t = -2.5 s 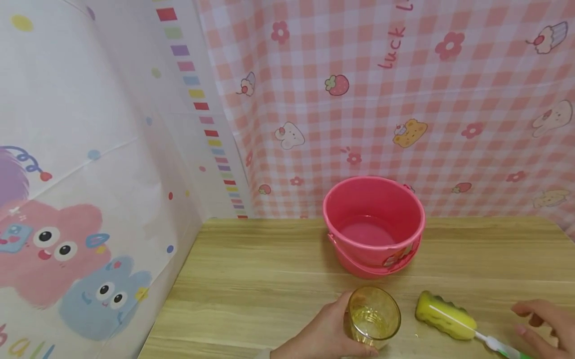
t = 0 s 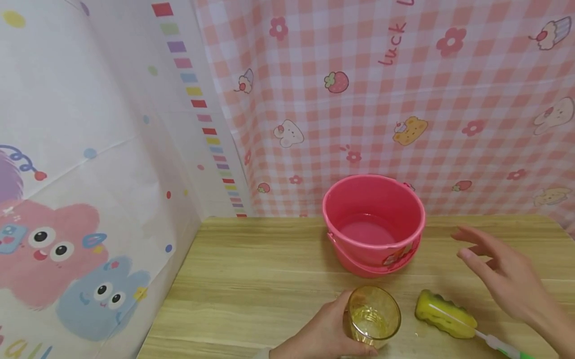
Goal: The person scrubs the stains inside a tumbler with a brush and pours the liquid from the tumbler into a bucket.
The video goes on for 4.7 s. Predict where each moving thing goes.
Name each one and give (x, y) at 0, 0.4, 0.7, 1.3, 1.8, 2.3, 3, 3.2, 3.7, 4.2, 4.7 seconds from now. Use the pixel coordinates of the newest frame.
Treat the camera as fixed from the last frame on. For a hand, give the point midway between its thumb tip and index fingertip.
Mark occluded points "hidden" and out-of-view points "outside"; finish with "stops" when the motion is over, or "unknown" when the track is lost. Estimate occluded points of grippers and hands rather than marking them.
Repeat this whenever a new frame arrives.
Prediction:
yellow transparent tumbler: (373, 315) (372, 316) (372, 316) (373, 316) (372, 316) (372, 316) (370, 315) (369, 314) (368, 313) (361, 308) (352, 302)
left hand: (370, 315) (369, 315) (369, 314) (369, 316) (369, 316) (370, 315) (368, 314) (368, 314) (367, 311) (363, 307) (353, 301)
right hand: (446, 236) (438, 224) (429, 217) (415, 217) (411, 217) stops

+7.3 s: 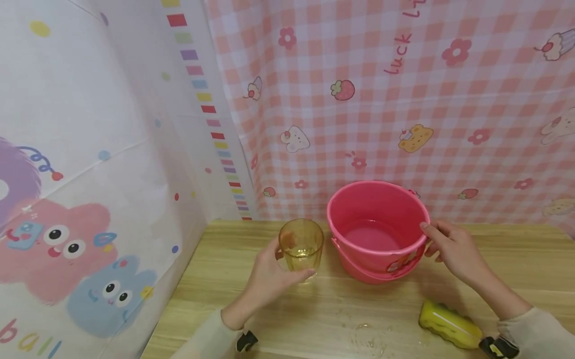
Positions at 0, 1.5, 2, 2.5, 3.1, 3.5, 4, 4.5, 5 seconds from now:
yellow transparent tumbler: (301, 246) (307, 217) (308, 212) (311, 209) (314, 207) (316, 207) stops
left hand: (306, 249) (307, 222) (308, 215) (311, 214) (311, 210) stops

